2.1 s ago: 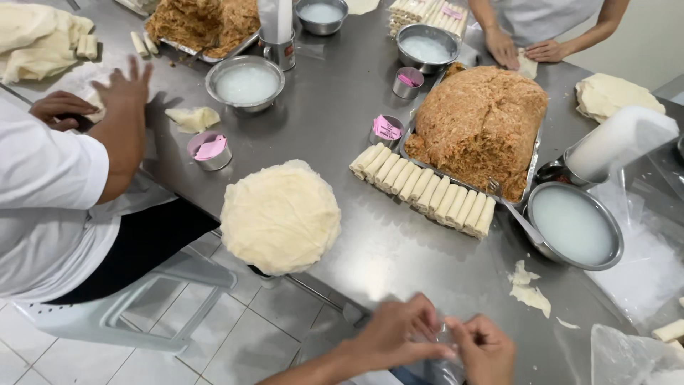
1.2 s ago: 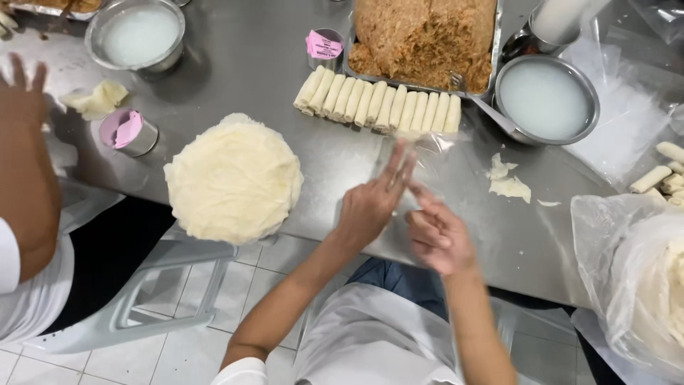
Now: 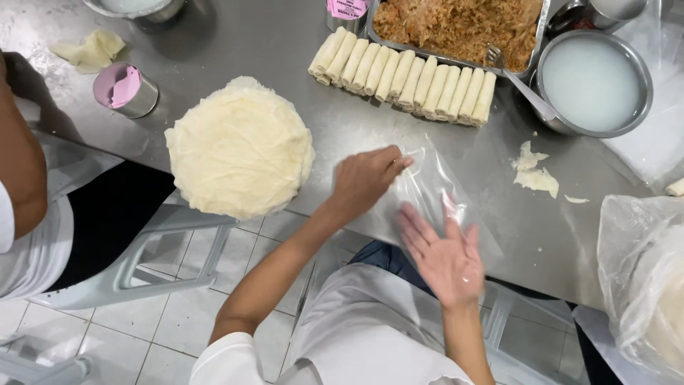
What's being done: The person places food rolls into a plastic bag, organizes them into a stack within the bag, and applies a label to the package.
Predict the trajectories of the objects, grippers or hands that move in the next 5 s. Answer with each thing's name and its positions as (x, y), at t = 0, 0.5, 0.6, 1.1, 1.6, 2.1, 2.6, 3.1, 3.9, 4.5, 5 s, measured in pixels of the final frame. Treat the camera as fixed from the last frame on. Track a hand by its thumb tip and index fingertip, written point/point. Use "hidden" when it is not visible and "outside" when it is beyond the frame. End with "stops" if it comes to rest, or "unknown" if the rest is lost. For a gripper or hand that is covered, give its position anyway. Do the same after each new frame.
clear plastic bag: (436, 198) (424, 177) (420, 175) (408, 178) stops
bunch of spring rolls: hidden hidden hidden hidden (328, 48) (312, 77) (351, 101) (351, 119) (298, 115) (322, 106) (327, 107)
left hand: (414, 176)/(397, 185) (393, 158)/(382, 128) (399, 189)/(397, 169) (309, 75)/(299, 64) (330, 56)/(328, 47) (304, 72)/(318, 66) (355, 107)/(359, 94) (361, 123)/(363, 111) (297, 113)/(310, 103) (321, 109)/(325, 96) (321, 111)/(328, 97)
right hand: (474, 230)/(443, 197) (486, 232)/(458, 199) (486, 238)/(449, 209) (400, 87)/(400, 108) (333, 32)/(351, 45) (352, 52)/(365, 54) (367, 117)/(366, 90) (387, 127)/(393, 100) (366, 77)/(362, 75) (334, 116)/(330, 82) (340, 114)/(344, 80)

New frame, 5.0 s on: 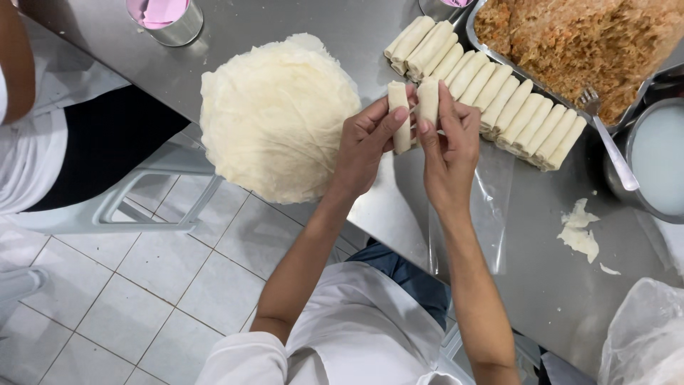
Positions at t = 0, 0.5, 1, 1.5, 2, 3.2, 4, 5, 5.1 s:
bunch of spring rolls: (414, 112) (417, 119) (379, 136) (371, 123) (399, 134) (406, 138) (363, 110) (406, 140) (408, 141)
left hand: (407, 116)/(415, 99) (416, 125)/(422, 107) (393, 112)/(416, 89) (397, 110)/(397, 81) (428, 127)/(428, 106) (426, 140)/(419, 145) (388, 109)/(388, 93) (427, 147)/(412, 149) (430, 149)/(415, 148)
right hand: (427, 125)/(446, 88) (429, 136)/(446, 98) (382, 172)/(402, 122) (473, 84)/(466, 75) (424, 145)/(427, 113) (444, 153)/(446, 120) (438, 139)/(441, 102) (438, 156)/(451, 121) (442, 157)/(452, 121)

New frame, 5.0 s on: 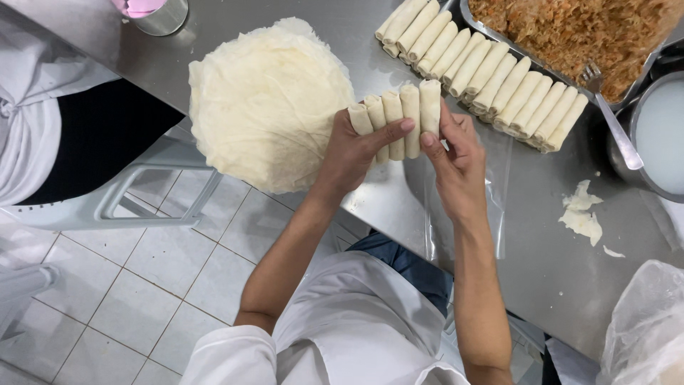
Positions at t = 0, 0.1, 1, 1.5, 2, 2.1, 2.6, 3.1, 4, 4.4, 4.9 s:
clear plastic bag: (465, 201) (465, 201) (465, 201) (465, 201) (465, 201) (465, 201) (465, 201) (465, 201) (465, 201) (516, 215) (510, 210)
bunch of spring rolls: (397, 123) (398, 124) (399, 122) (397, 123) (380, 117) (383, 116) (401, 126) (419, 143) (569, 286) (460, 310) (482, 285)
left hand: (417, 129)/(402, 132) (420, 131)/(405, 131) (409, 126)/(406, 125) (418, 124)/(415, 129) (394, 115)/(404, 103) (397, 111)/(407, 99) (422, 120)/(415, 128) (442, 147)/(435, 154) (517, 305)/(502, 210) (457, 259)/(449, 259) (449, 257)/(438, 262)
right hand: (430, 139)/(444, 102) (434, 140)/(444, 102) (435, 135)/(453, 97) (427, 142)/(440, 102) (476, 86)/(464, 71) (483, 72)/(480, 58) (458, 130)/(463, 90) (454, 164)/(477, 111) (554, 320)/(595, 294) (468, 337)/(487, 293) (487, 315)/(506, 279)

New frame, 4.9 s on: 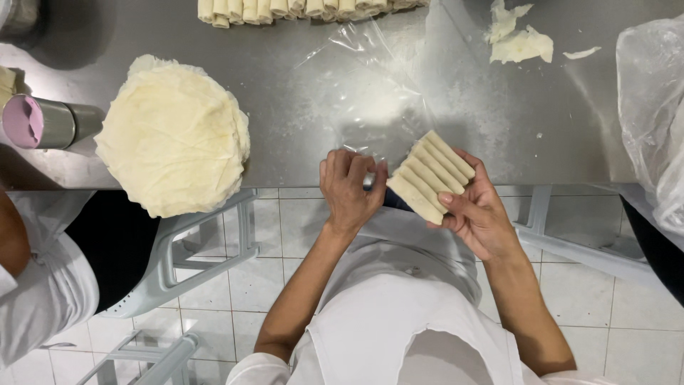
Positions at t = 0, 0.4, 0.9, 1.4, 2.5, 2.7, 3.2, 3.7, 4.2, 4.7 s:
clear plastic bag: (369, 98) (367, 108) (354, 115) (355, 139) (407, 63) (403, 72) (382, 78) (368, 159) (401, 168) (399, 155)
bunch of spring rolls: (431, 178) (424, 172) (411, 174) (392, 165) (431, 71) (450, 40) (437, 18) (374, 125) (395, 148) (383, 138)
left hand: (383, 171)/(372, 182) (386, 184)/(377, 198) (383, 192)/(375, 198) (377, 201)/(372, 204) (366, 165)/(376, 153) (369, 199)/(363, 176) (381, 178)/(343, 126) (384, 202)/(380, 180) (396, 148)/(368, 96) (372, 163)/(351, 107)
right hand: (445, 203)/(454, 157) (431, 197)/(459, 155) (419, 197)/(444, 159) (403, 190)/(429, 146) (387, 127)/(472, 105) (404, 104)/(480, 89) (404, 86)/(489, 40) (380, 157)/(393, 124) (439, 231)/(436, 201) (420, 181)/(418, 153)

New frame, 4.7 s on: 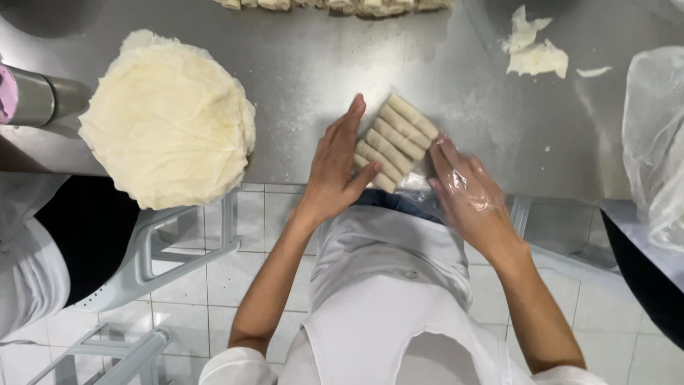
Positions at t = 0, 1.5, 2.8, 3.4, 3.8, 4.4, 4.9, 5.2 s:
clear plastic bag: (417, 163) (405, 127) (390, 131) (377, 145) stops
bunch of spring rolls: (395, 142) (387, 101) (370, 104) (353, 110) stops
bunch of spring rolls: hidden hidden hidden hidden hidden outside outside (313, 5)
left hand: (386, 169)/(371, 109) (362, 138)/(354, 83) (354, 124)/(316, 74) (304, 50)/(279, 10) outside outside (316, 1)/outside (319, 5)/outside
right hand: (430, 189)/(431, 161) (400, 172)/(386, 150) (491, 113)/(471, 103) outside outside outside (335, 4)/outside (314, 51)/outside

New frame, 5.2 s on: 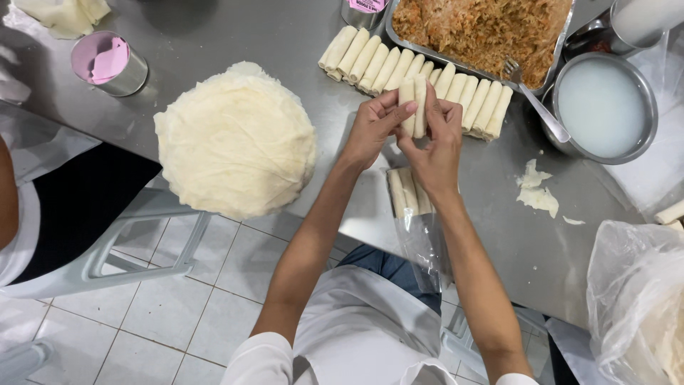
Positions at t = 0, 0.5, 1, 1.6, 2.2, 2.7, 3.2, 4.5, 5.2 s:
bunch of spring rolls: (413, 106) (371, 105) (391, 116) (388, 107) (398, 116) (401, 119) (414, 122) stops
left hand: (420, 109)/(422, 91) (383, 90)/(389, 86) (413, 103)/(411, 95) (406, 102)/(412, 89) (416, 112)/(424, 100) (419, 117)/(424, 103) (427, 126)/(429, 112) (419, 118)/(418, 99) (424, 123)/(427, 107)
right hand: (397, 135)/(423, 94) (446, 107)/(433, 95) (411, 124)/(413, 96) (505, 95)/(505, 96) (468, 87)/(487, 91) (431, 118)/(441, 107) (435, 136)/(447, 106) (435, 121)/(441, 96) (437, 133)/(448, 104)

